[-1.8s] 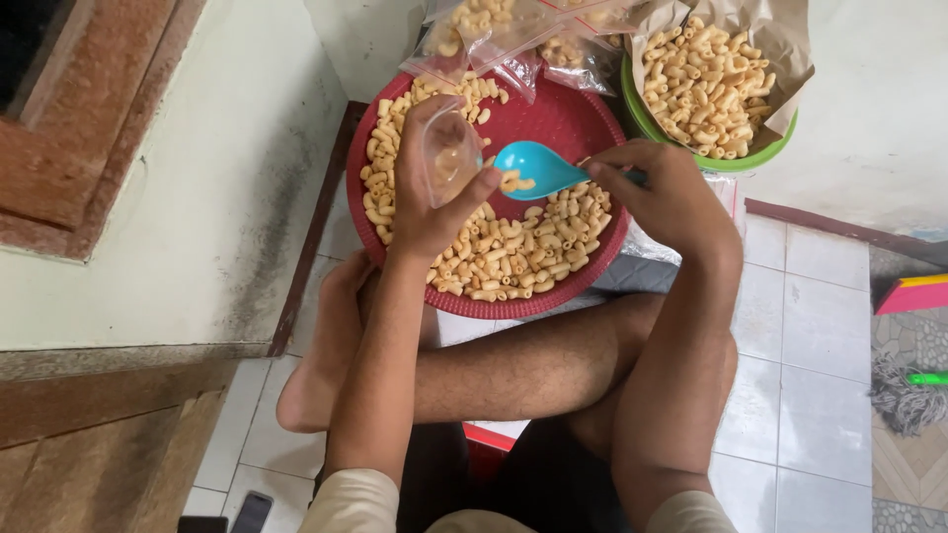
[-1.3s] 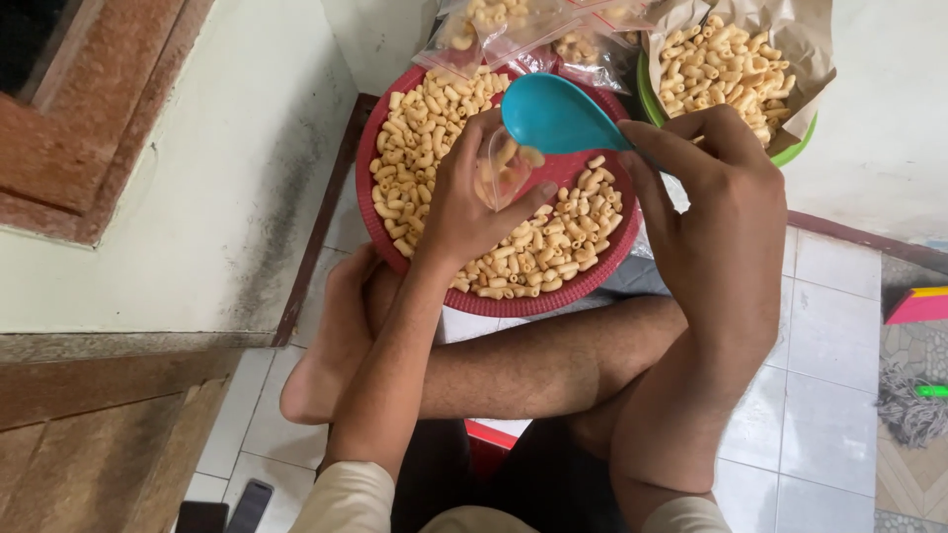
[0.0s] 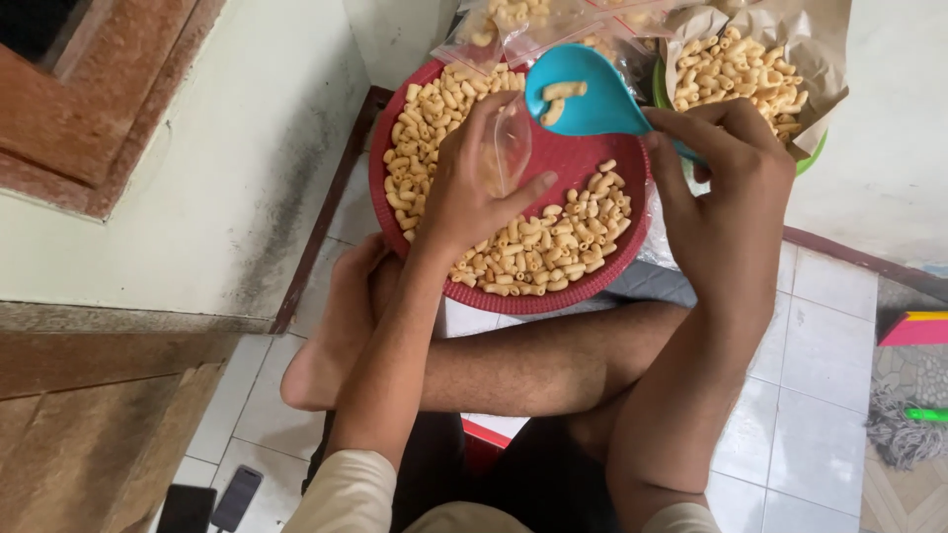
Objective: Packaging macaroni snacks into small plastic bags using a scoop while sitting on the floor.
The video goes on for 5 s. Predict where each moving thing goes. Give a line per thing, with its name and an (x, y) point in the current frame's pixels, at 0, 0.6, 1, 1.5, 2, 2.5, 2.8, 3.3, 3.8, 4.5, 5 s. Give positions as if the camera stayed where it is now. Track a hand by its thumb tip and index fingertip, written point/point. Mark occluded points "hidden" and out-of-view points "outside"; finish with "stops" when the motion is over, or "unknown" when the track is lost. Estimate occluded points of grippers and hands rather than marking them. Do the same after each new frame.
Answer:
blue plastic scoop: (600, 99) (621, 162) (539, 193) (611, 105) (600, 108) (626, 115) (649, 114) (649, 128) (548, 193) (577, 112) (641, 160)
small clear zip bag: (504, 151) (485, 146) (471, 141) (508, 154) (512, 160) (510, 163) (509, 163) (498, 160) (463, 153) (507, 170) (492, 161)
left hand: (556, 179)/(519, 99) (523, 145)/(499, 98) (510, 136)/(484, 88) (556, 169)/(517, 108) (561, 170)/(522, 99) (539, 144)/(516, 81) (530, 143)/(520, 81) (558, 166)/(507, 105) (519, 148)/(468, 105) (562, 194)/(510, 117) (546, 167)/(495, 110)
right hand: (647, 138)/(650, 110) (654, 181)/(654, 161) (572, 200)/(563, 185) (655, 142)/(658, 115) (650, 147)/(651, 116) (671, 156)/(681, 125) (695, 158)/(705, 124) (683, 159)/(691, 134) (585, 198)/(575, 181) (631, 145)/(636, 113) (680, 171)/(680, 148)

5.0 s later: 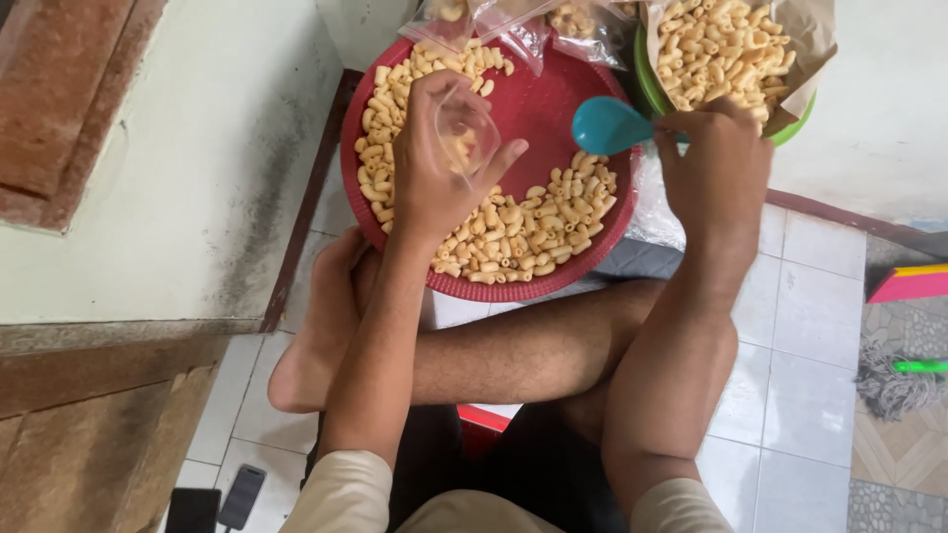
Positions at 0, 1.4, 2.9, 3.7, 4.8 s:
blue plastic scoop: (622, 127) (569, 141) (492, 126) (586, 88) (565, 129)
small clear zip bag: (464, 138) (464, 138) (355, 109) (459, 127) (473, 123)
left hand: (521, 141)/(462, 81) (521, 144)/(460, 81) (402, 99)/(340, 44) (514, 137)/(458, 63) (520, 139)/(474, 67)
right hand: (663, 137)/(662, 113) (616, 151)/(609, 133) (542, 167)/(530, 133) (625, 138)/(625, 105) (616, 155)/(600, 138)

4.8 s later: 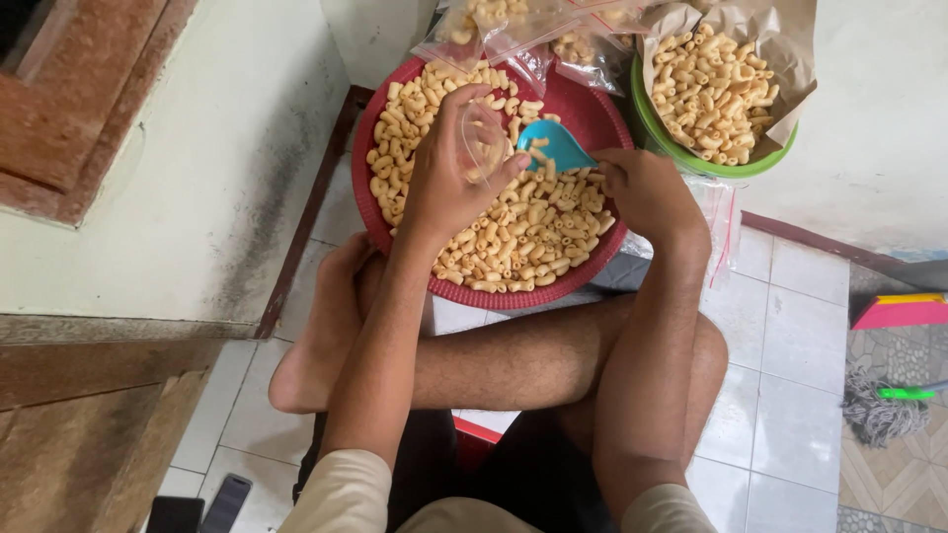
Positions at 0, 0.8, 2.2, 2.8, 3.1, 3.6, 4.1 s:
blue plastic scoop: (566, 150) (559, 91) (550, 89) (562, 112) (525, 151) (553, 80) (556, 131)
small clear zip bag: (483, 141) (486, 145) (475, 141) (467, 145) (464, 142) (470, 143) (460, 143)
left hand: (526, 157)/(486, 90) (525, 169)/(485, 95) (512, 158)/(466, 101) (504, 153)/(467, 101) (502, 152)/(463, 97) stops
right hand: (613, 175)/(599, 159) (617, 144)/(605, 106) (604, 139)/(595, 106) (591, 142)/(591, 122) (572, 162)/(568, 150) (607, 136)/(603, 94) (589, 158)/(584, 136)

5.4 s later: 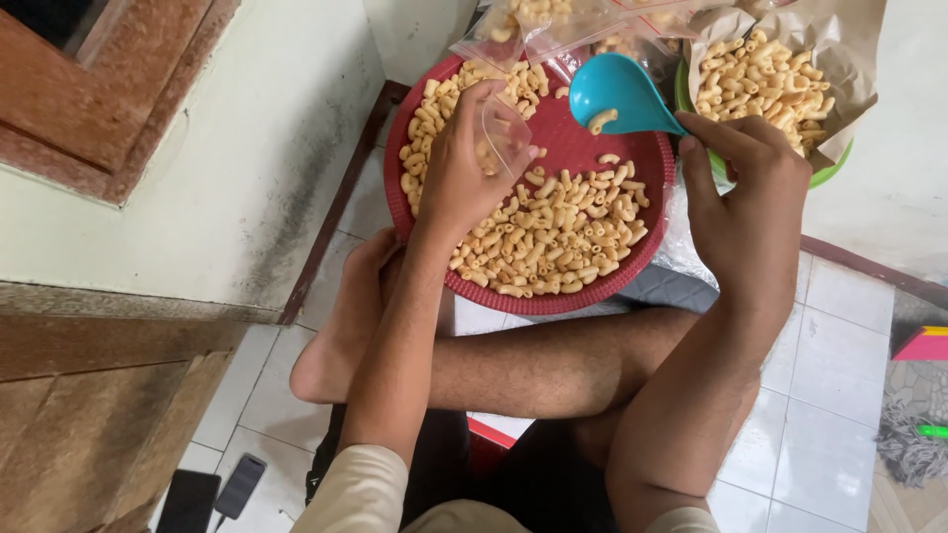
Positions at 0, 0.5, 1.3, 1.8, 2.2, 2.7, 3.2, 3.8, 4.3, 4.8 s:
blue plastic scoop: (630, 102) (620, 81) (577, 156) (610, 70) (519, 103) (586, 142) (548, 151) (570, 78) (575, 161) (602, 91)
small clear zip bag: (502, 139) (497, 138) (475, 127) (499, 138) (358, 104) (433, 116) (481, 128) (492, 127) stops
left hand: (530, 148)/(499, 85) (530, 147)/(502, 109) (517, 130)/(480, 91) (535, 151)/(501, 101) (397, 84)/(350, 47) (474, 110)/(437, 70) (522, 138)/(482, 73) (524, 140)/(487, 84) (525, 137)/(489, 81) (531, 150)/(492, 82)
right hand: (685, 143)/(683, 111) (666, 129)/(671, 91) (637, 175)/(626, 158) (667, 130)/(667, 83) (558, 129)/(550, 108) (635, 167)/(621, 143) (589, 162)/(586, 154) (627, 129)/(623, 100) (619, 180)/(619, 167) (662, 135)/(655, 116)

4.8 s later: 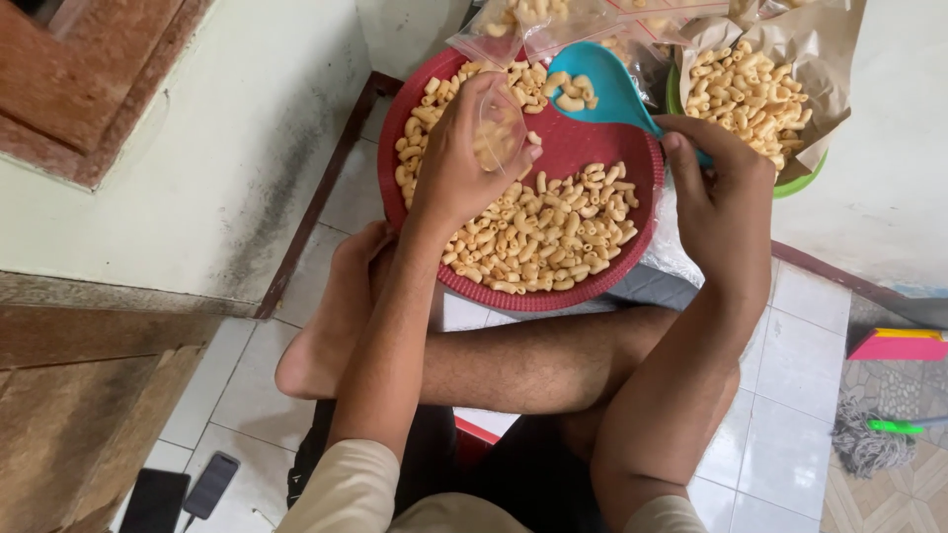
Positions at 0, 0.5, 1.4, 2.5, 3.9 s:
blue plastic scoop: (610, 93) (658, 118) (577, 84) (594, 96) (601, 112)
small clear zip bag: (498, 129) (497, 128) (500, 129) (497, 129) (481, 120)
left hand: (532, 149)/(499, 78) (528, 142)/(497, 71) (529, 149)/(498, 81) (527, 143)/(495, 79) (499, 131)/(481, 70)
right hand: (667, 140)/(660, 121) (700, 155)/(700, 136) (643, 134)/(640, 113) (658, 134)/(651, 119) (657, 147)/(649, 127)

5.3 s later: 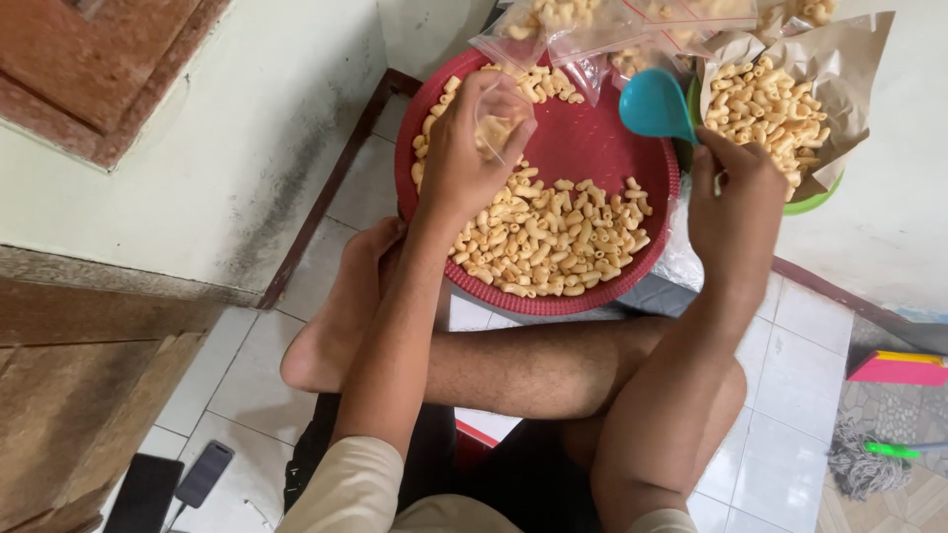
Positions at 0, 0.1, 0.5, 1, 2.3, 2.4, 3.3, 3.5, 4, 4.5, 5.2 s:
blue plastic scoop: (665, 111) (647, 131) (557, 149) (625, 97) (734, 201) stops
small clear zip bag: (501, 121) (494, 118) (495, 119) (506, 122) (561, 127) (571, 124) (591, 134) (594, 133) (582, 143) (579, 153) (575, 163)
left hand: (530, 125)/(508, 86) (532, 117)/(508, 84) (529, 123)/(507, 84) (533, 134)/(511, 86) (565, 166)/(538, 88) (576, 164)/(559, 98) (572, 150)/(564, 136) (576, 158)/(565, 136) (571, 147)/(563, 134) (571, 139)/(560, 130) (578, 148)/(570, 141)
right hand: (701, 155)/(701, 126) (678, 161)/(676, 143) (598, 173)/(591, 159) (685, 147)/(672, 124) (550, 191)/(567, 164) (554, 192)/(579, 160) (600, 150)/(594, 156) (600, 147)/(593, 147) (610, 144)/(590, 165) (600, 153)/(594, 170) (601, 140)/(584, 183)

